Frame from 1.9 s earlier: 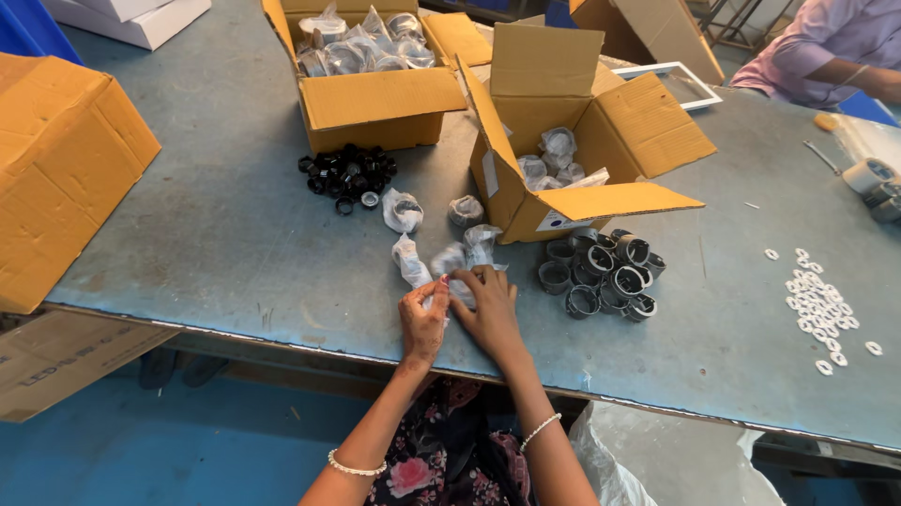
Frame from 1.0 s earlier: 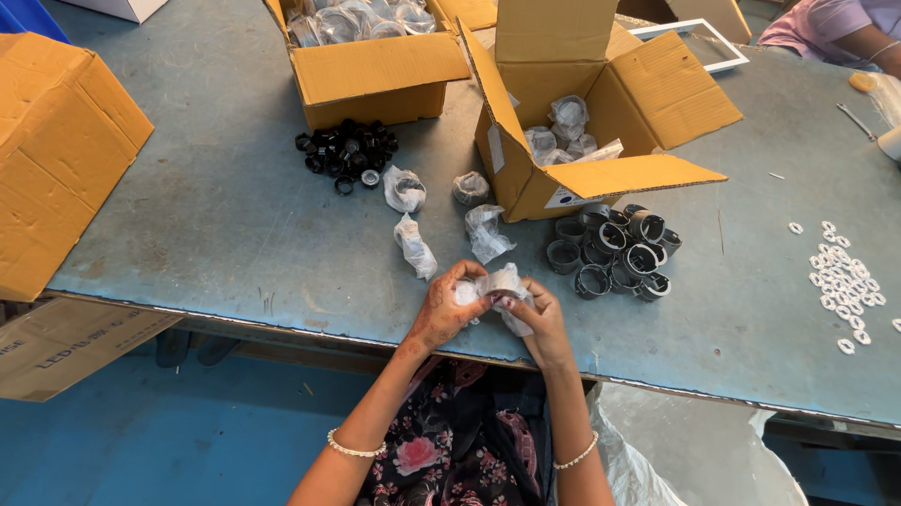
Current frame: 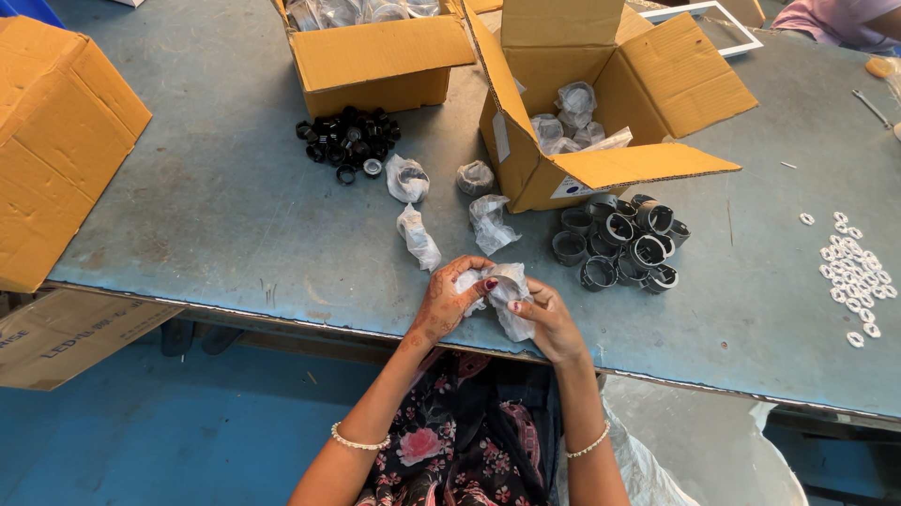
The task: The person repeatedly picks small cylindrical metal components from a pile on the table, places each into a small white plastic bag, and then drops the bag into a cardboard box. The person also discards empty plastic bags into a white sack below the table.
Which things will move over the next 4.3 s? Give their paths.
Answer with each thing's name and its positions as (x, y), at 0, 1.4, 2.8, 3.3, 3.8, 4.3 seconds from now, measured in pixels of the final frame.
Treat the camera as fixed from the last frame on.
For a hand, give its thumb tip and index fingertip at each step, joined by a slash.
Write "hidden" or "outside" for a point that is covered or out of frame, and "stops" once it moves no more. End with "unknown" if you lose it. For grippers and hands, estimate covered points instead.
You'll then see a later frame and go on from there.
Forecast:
white plastic bag: (511, 301) (511, 324) (481, 331) (472, 309) (480, 285) (520, 333)
grey metal cylinder: (503, 287) (501, 302) (506, 316) (617, 239) hidden hidden
left hand: (496, 282)/(493, 269) (503, 310)/(503, 290) (486, 309)/(492, 301) (456, 265)/(468, 274) (464, 269)/(466, 275) (494, 319)/(535, 323)
right hand: (515, 306)/(501, 285) (524, 313)/(522, 287) (508, 327)/(506, 321) (605, 252)/(602, 250) (547, 268)/(567, 246) (502, 335)/(520, 326)

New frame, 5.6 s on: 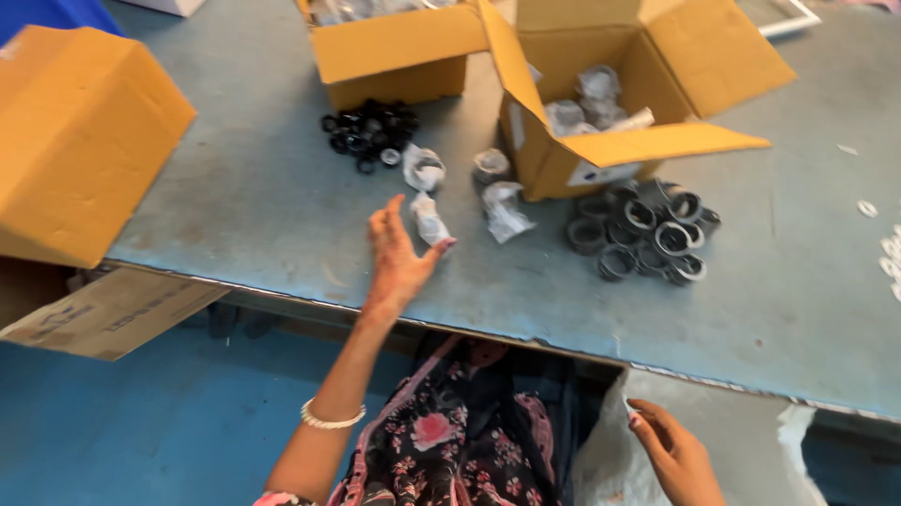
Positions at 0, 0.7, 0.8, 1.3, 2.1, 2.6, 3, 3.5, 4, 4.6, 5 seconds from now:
white plastic bag: (431, 224) (528, 384) (525, 388) (516, 398) (515, 390) (501, 401) (513, 418) (525, 391) (481, 428) (497, 406) (487, 407)
grey metal cylinder: (432, 228) (525, 389) (523, 391) (514, 399) (513, 397) (506, 405) (516, 420) (527, 388) (485, 426) (498, 410) (491, 417)
left hand: (449, 245)/(396, 197) (516, 370)/(514, 360) (519, 376)/(516, 365) (522, 374)/(516, 372) (522, 382)/(517, 367) (503, 373)/(501, 373) (512, 387)/(508, 383) (508, 395)/(508, 367) (472, 411)/(476, 387) (505, 393)/(496, 375) (470, 360)/(467, 355)
right hand: (637, 422)/(633, 404) (543, 386)/(541, 357) (546, 389)/(539, 362) (526, 386)/(535, 375) (531, 385)/(540, 389) (531, 398)/(514, 391) (554, 413)/(530, 414) (536, 404)/(536, 394) (529, 430)/(539, 448) (521, 404)/(520, 414) (526, 441)/(536, 454)

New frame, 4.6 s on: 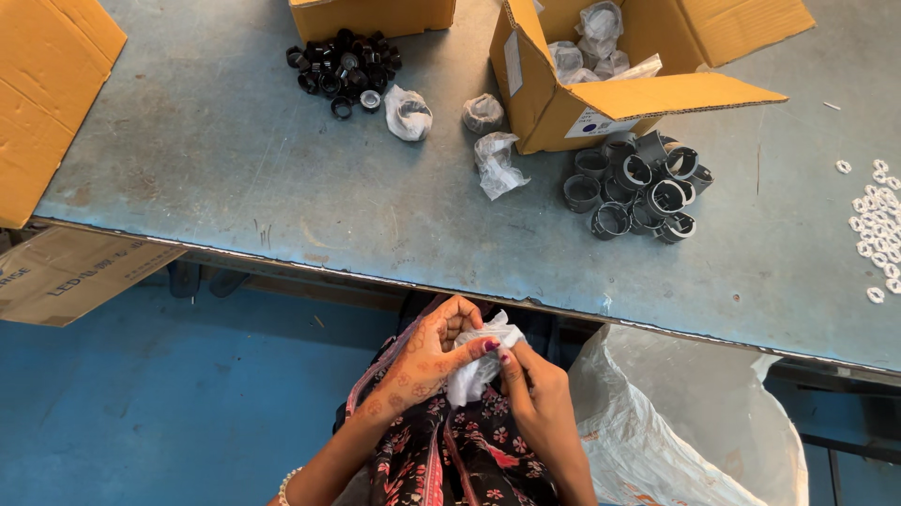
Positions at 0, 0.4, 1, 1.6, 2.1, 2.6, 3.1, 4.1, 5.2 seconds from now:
white plastic bag: (479, 358) (469, 360) (487, 353) (395, 298) (394, 331) (494, 302) (439, 216) (471, 247) (467, 235)
grey metal cylinder: (481, 363) (475, 370) (487, 366) (561, 347) (605, 151) (597, 171) stops
white plastic bag: (497, 164) (497, 164) (497, 164) (497, 164) (497, 164) (497, 164) (490, 179) (512, 250) (507, 224)
grey metal cylinder: (493, 155) (493, 155) (493, 155) (493, 155) (493, 155) (493, 155) (490, 167) (496, 266) (504, 254)
left hand: (489, 346)/(479, 329) (453, 316)/(449, 310) (481, 331)/(483, 320) (372, 255)/(381, 263) (377, 287)/(386, 287) (466, 309)/(501, 299) (453, 202)/(452, 208) (503, 257)/(496, 259) (494, 230)/(488, 231)
right hand: (505, 356)/(502, 366) (509, 390)/(518, 401) (502, 365)/(496, 345) (553, 380)/(555, 359) (597, 165)/(603, 139) (477, 301)/(466, 269) (501, 208)/(499, 188) (558, 226)/(548, 214) (524, 234)/(524, 234)

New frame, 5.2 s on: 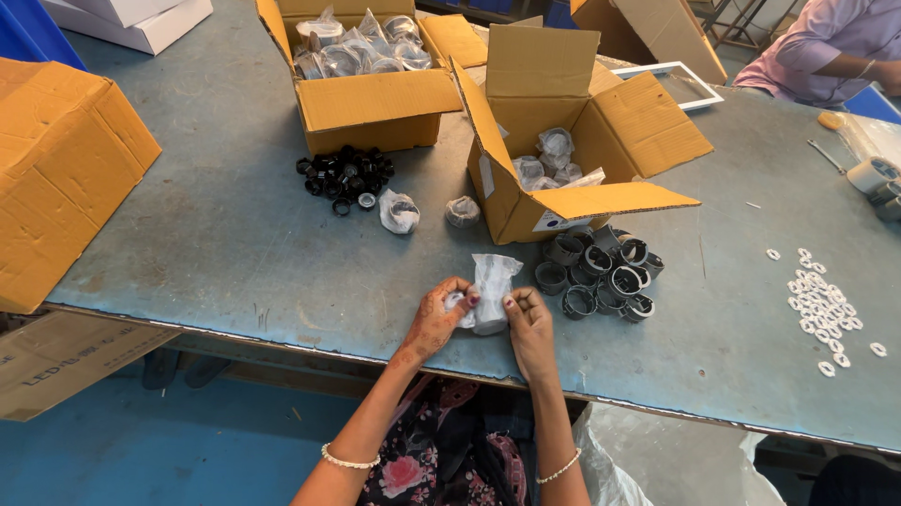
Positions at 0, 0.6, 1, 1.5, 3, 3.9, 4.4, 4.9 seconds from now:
white plastic bag: (491, 292) (491, 296) (496, 300) (491, 296) (483, 311) (486, 309) (490, 315) (496, 309)
left hand: (480, 298)/(475, 299) (486, 304)/(471, 306) (485, 306)/(467, 313) (477, 297)/(466, 295) (466, 300)/(464, 291) (476, 310)/(472, 307) (482, 315)/(479, 311) (484, 316)/(478, 312)
right hand: (507, 301)/(507, 300) (500, 303)/(502, 307) (520, 295)/(520, 307) (490, 309)/(491, 291) (495, 307)/(493, 318) (500, 305)/(497, 299) (493, 307)/(492, 306) (510, 300)/(510, 306)

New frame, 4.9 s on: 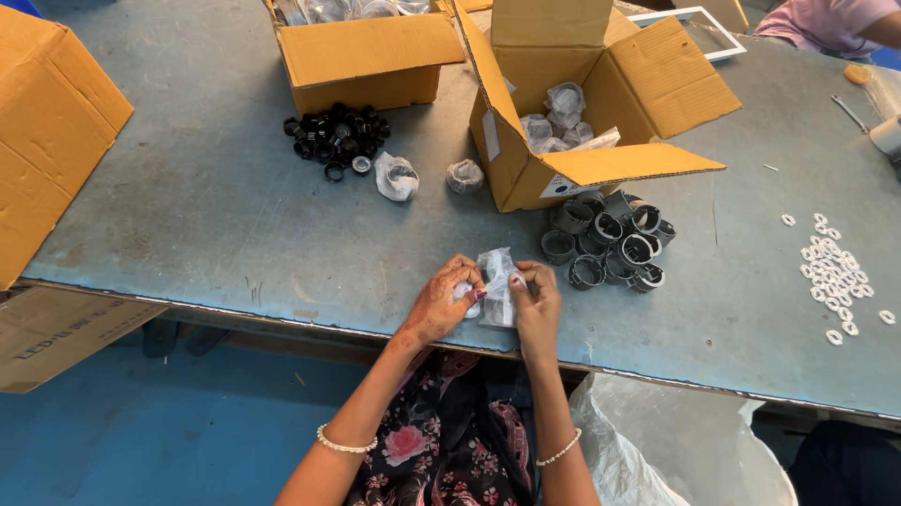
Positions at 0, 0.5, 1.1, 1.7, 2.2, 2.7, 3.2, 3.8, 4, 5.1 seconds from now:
white plastic bag: (465, 294) (463, 294) (435, 296) (445, 295) (445, 297) (445, 299) (451, 307) hidden hidden (452, 296)
white plastic bag: (497, 287) (492, 290) (497, 285) (478, 301) (479, 308) (477, 301) stops
grey metal cylinder: (497, 308) (495, 312) (497, 281) (477, 294) (473, 304) (475, 301) (479, 306) stops
left hand: (485, 295)/(479, 290) (486, 296)/(476, 292) (446, 285)/(433, 290) (477, 299)/(458, 279) (481, 313)/(474, 292) (471, 295)/(465, 289) (474, 304)/(467, 295) (477, 308)/(467, 302) (475, 303)/(463, 302) (476, 294)/(471, 282)
right hand: (512, 278)/(511, 284) (492, 292)/(496, 288) (523, 280)/(523, 288) (495, 292)/(495, 304) (495, 293)/(494, 314) (498, 291)/(493, 308) (504, 285)/(505, 304) (491, 299)/(492, 304) (485, 306)/(489, 309) (487, 300)/(497, 311)

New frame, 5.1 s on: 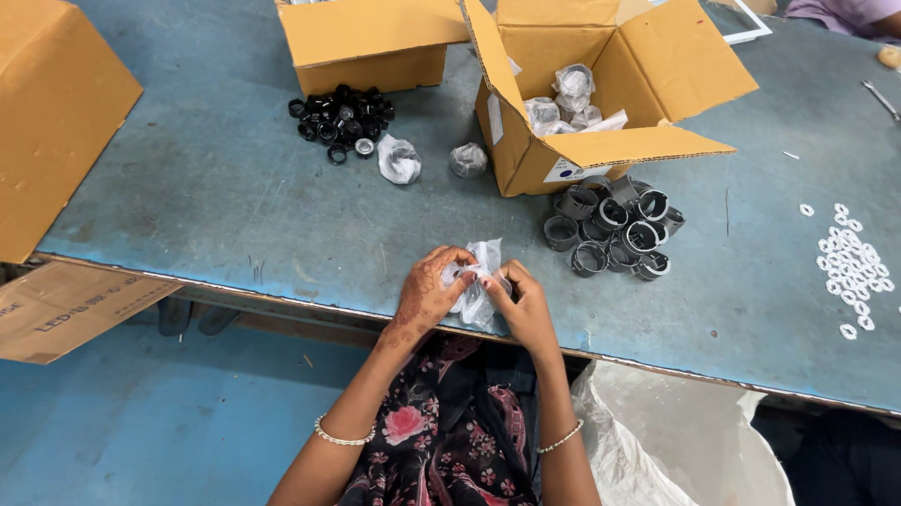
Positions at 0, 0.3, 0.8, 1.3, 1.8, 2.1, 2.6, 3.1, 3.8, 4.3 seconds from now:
white plastic bag: (480, 282) (481, 284) (478, 282) (478, 280) (479, 280) (481, 280) (474, 289) (486, 277) (465, 292) (485, 295)
grey metal cylinder: (479, 292) (481, 292) (478, 292) (474, 284) (479, 282) (476, 284) (468, 291) (479, 277) (474, 291) (497, 272)
left hand: (474, 274)/(470, 263) (478, 277)/(467, 273) (471, 279)/(460, 271) (450, 269)/(441, 267) (457, 280)/(455, 253) (473, 276)/(459, 251) (454, 273)/(448, 253) (456, 271)/(450, 249) (458, 265)/(454, 270) (478, 289)/(466, 284)
right hand: (486, 282)/(495, 292) (487, 282)/(494, 293) (484, 292)/(486, 302) (529, 268)/(525, 288) (481, 281)/(485, 285) (486, 281)/(490, 287) (497, 283)/(498, 286) (509, 286)/(531, 261) (458, 313)/(472, 299) (510, 277)/(498, 282)

